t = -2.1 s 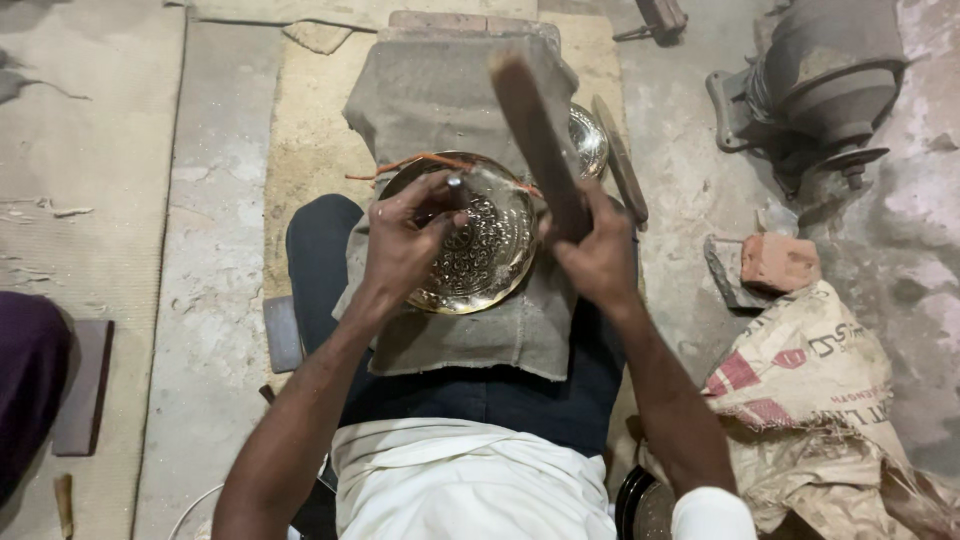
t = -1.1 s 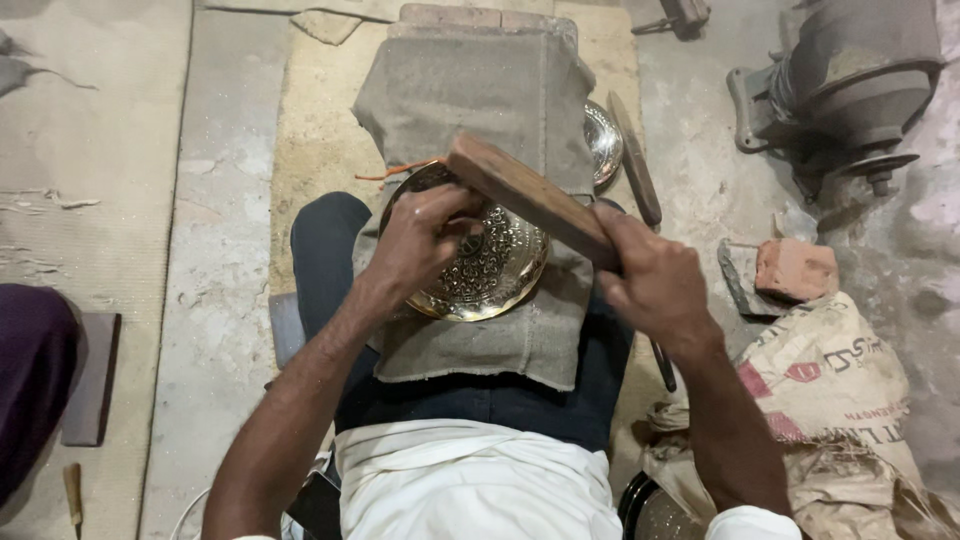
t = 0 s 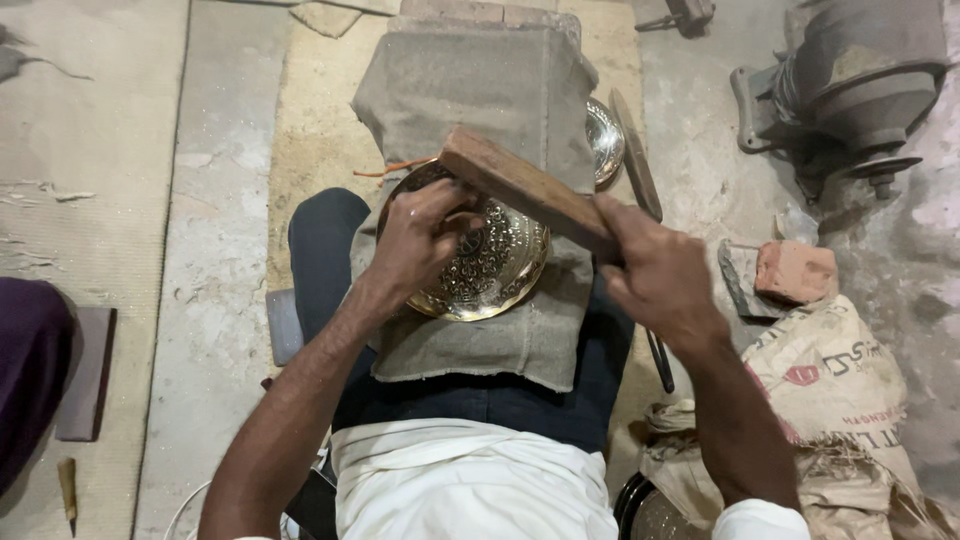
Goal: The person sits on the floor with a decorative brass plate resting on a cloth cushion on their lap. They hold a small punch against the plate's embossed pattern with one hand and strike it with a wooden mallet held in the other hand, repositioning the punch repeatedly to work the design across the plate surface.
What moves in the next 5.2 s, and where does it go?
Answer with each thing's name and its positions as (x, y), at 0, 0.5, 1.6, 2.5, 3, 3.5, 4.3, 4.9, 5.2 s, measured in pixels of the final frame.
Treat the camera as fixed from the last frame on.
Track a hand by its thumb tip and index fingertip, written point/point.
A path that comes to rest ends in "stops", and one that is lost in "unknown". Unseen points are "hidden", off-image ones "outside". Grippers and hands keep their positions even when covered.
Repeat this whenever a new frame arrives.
wooden mallet stick: (549, 204) (563, 188) (556, 153) (527, 170) (535, 181) (535, 180) (541, 195) (546, 206) (600, 199)
small metal punch: (485, 194) (486, 194) (437, 190) (473, 206) hidden hidden hidden hidden (505, 209)
left hand: (474, 211)/(487, 187) (464, 213)/(486, 190) (450, 221)/(446, 177) (462, 223)/(474, 199) (463, 221)/(476, 197) (458, 218)/(470, 200) (459, 219)/(476, 194) (449, 220)/(477, 197) (482, 232)/(511, 205)
right hand: (604, 256)/(602, 194) (598, 251)/(598, 191) (546, 230)/(568, 193) (592, 219)/(571, 156) (603, 210)/(579, 157) (572, 207)/(563, 158) (590, 228)/(574, 166) (609, 245)/(591, 194) (599, 265)/(617, 205)

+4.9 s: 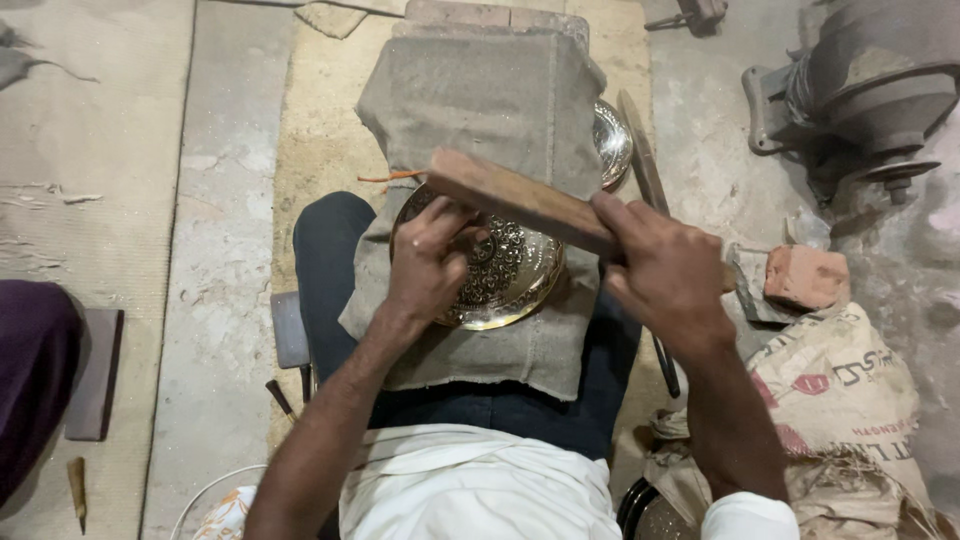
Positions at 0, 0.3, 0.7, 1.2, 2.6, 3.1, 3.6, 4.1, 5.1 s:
wooden mallet stick: (552, 212) (607, 205) (599, 227) (592, 247) (613, 234) (647, 225) (561, 235) (657, 131) (583, 234)
small metal punch: hidden (510, 215) (514, 214) hidden (517, 209) (518, 211) (500, 204) (480, 196) hidden
left hand: (454, 225)/(482, 202) (487, 237)/(516, 210) (477, 229)/(513, 216) (483, 232)/(521, 210) (495, 231)/(519, 201) (495, 233)/(516, 203) (485, 229)/(518, 205) (475, 226)/(488, 185) (486, 236)/(523, 209)
right hand: (616, 251)/(598, 200) (605, 272)/(624, 212) (608, 273)/(622, 235) (627, 303)/(635, 248) (620, 281)/(648, 240) (620, 286)/(647, 244) (591, 292)/(601, 237) (581, 218)/(619, 191) (603, 281)/(619, 236)

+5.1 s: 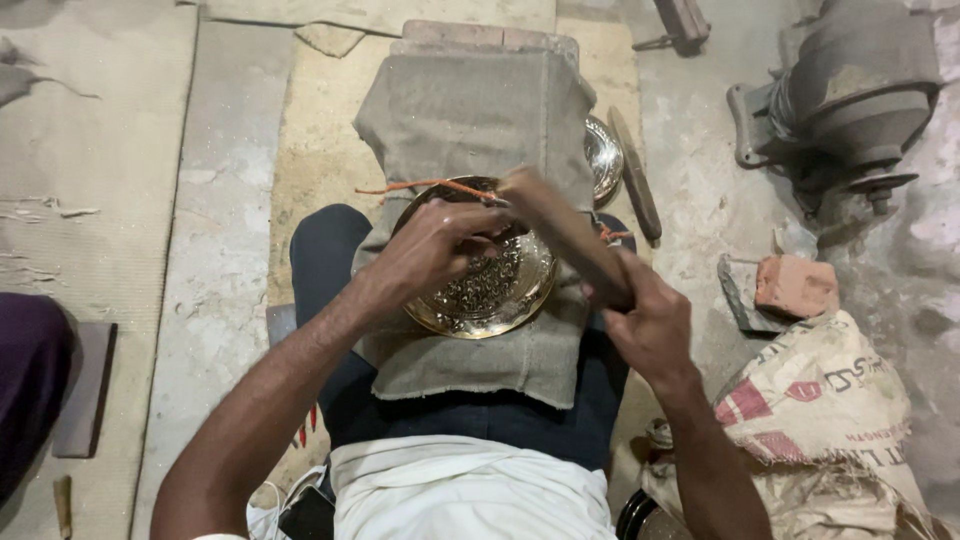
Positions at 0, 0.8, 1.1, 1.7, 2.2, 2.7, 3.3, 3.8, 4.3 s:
wooden mallet stick: (576, 245) (562, 228) (591, 223) (581, 233) (592, 171) (566, 78) (557, 91) (554, 93) (575, 161)
small metal punch: hidden hidden (512, 218) (513, 219) (534, 243) (683, 406) (699, 435) (676, 452) (443, 222)
left hand: (481, 247)/(517, 220) (482, 240)/(512, 221) (481, 239)/(514, 212) (480, 238)/(516, 215) (534, 270)/(551, 250) (679, 451)/(689, 426) (698, 468)/(709, 441) (681, 461)/(700, 447) (462, 231)/(443, 198)
right hand: (597, 291)/(611, 246) (591, 273)/(612, 228) (595, 275)/(626, 231) (609, 288)/(614, 238) (600, 239)/(625, 188) (564, 166)/(598, 115) (559, 173)/(589, 126) (557, 177)/(588, 128) (577, 240)/(611, 182)

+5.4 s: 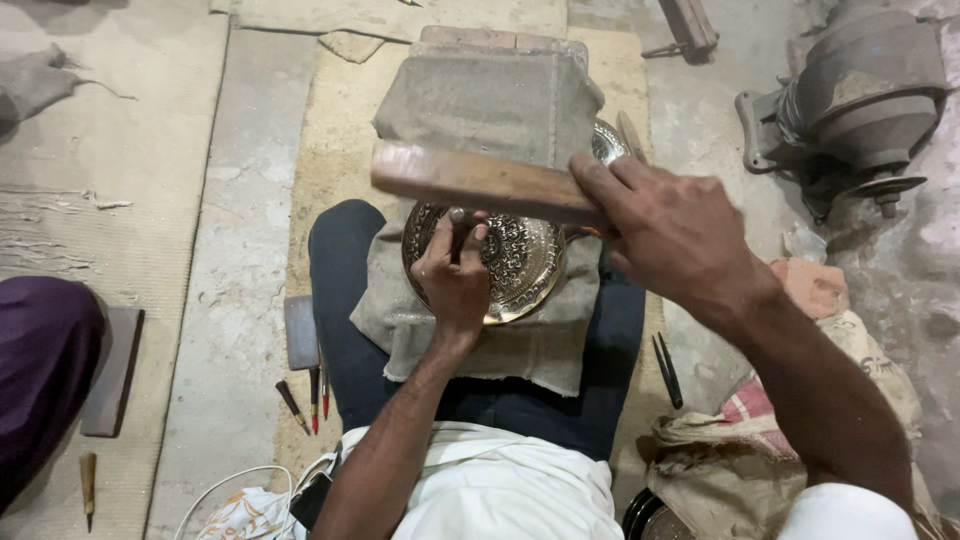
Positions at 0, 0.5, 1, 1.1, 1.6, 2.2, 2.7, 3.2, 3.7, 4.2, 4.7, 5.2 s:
wooden mallet stick: (525, 189) (573, 205) (565, 203) (526, 192) (570, 200) (573, 199) (580, 185) (620, 224) (614, 216) (614, 245) (609, 257) (641, 278)
small metal punch: (458, 220) hidden hidden hidden hidden hidden (505, 211) (512, 214) (519, 217) (523, 220) (518, 225) (533, 237)
left hand: (475, 225)/(475, 216) (477, 227)/(475, 216) (487, 228)/(481, 218) (488, 228)/(484, 218) (492, 225)/(490, 211) (488, 226)/(502, 204) (493, 230)/(512, 207) (495, 232)/(519, 199) (491, 238)/(522, 212) (499, 240)/(522, 218) (497, 242)/(526, 228) (496, 244)/(535, 236)
right hand: (608, 231)/(583, 169) (634, 227)/(590, 163) (597, 210)/(573, 174) (596, 212)/(572, 178) (600, 220)/(591, 186) (613, 219)/(591, 170) (652, 242)/(643, 201) (672, 254)/(665, 225) (656, 265)/(657, 235) (660, 285)/(663, 264) (638, 297)/(651, 279) (615, 325)/(631, 305)

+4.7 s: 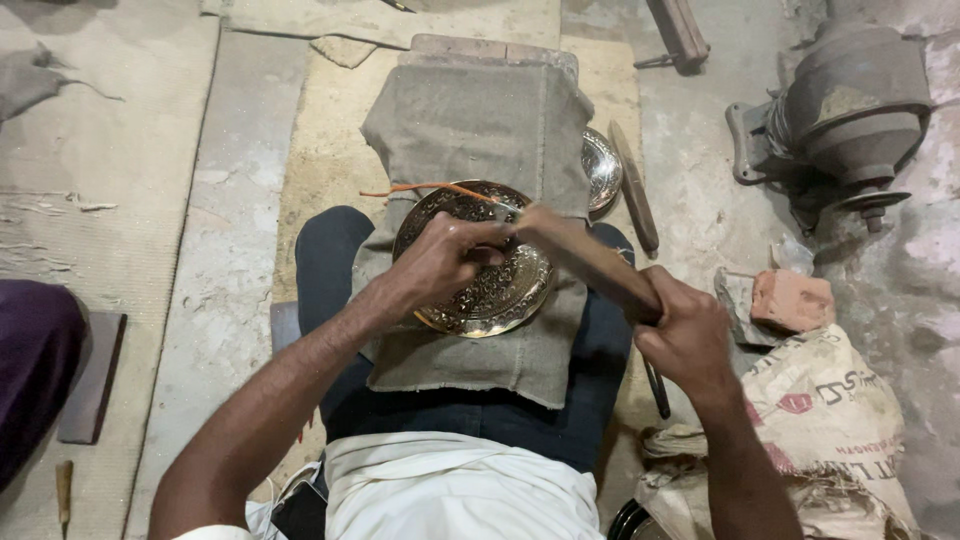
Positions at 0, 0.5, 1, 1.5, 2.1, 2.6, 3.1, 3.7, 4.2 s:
wooden mallet stick: (597, 267) (629, 288) (594, 318) (610, 345) (595, 353) (608, 368) (627, 308) (627, 247) (582, 261)
small metal punch: (507, 234) (521, 247) (523, 258) (527, 263) (529, 271) (525, 276) (473, 207) (487, 215) (482, 217)
left hand: (485, 250)/(514, 237) (484, 253)/(523, 246) (484, 254)/(525, 253) (494, 261)/(525, 261) (499, 271)/(536, 268) (501, 277)/(529, 280) (471, 236)/(484, 214) (472, 241)/(493, 215) (469, 236)/(484, 216)
right hand: (625, 308)/(639, 290) (602, 336)/(619, 316) (585, 366)/(626, 331) (550, 390)/(602, 361) (552, 408)/(583, 377) (550, 407)/(575, 390) (580, 373)/(615, 336) (607, 313)/(631, 258) (625, 315)/(626, 253)

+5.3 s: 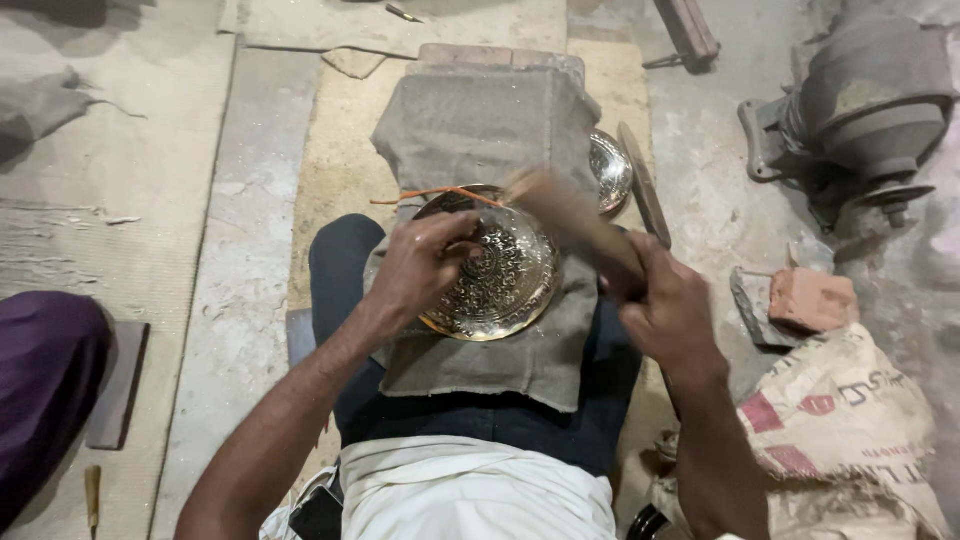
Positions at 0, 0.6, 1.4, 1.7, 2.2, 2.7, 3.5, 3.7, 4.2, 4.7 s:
wooden mallet stick: (588, 237) (566, 222) (588, 223) (558, 204) (562, 208) (570, 214) (524, 231) (529, 237) (558, 227) (572, 351)
small metal punch: (475, 226) (462, 229) (457, 235) (456, 237) (448, 248) hidden hidden hidden (419, 236) (531, 272)
left hand: (471, 243)/(482, 224) (460, 244)/(469, 223) (463, 250)/(462, 235) (470, 252)/(463, 231) (454, 265)/(456, 246) (468, 261)/(455, 252) (465, 273)/(461, 280) (469, 275)/(462, 274) (449, 253)/(443, 229) (507, 281)/(536, 275)
right hand: (633, 299)/(624, 237) (621, 263)/(614, 214) (636, 244)/(620, 213) (621, 236)/(609, 208) (601, 231)/(606, 199) (592, 224)/(595, 199) (589, 221)/(582, 203) (588, 220)/(576, 197) (620, 282)/(619, 238) (552, 398)/(559, 387)

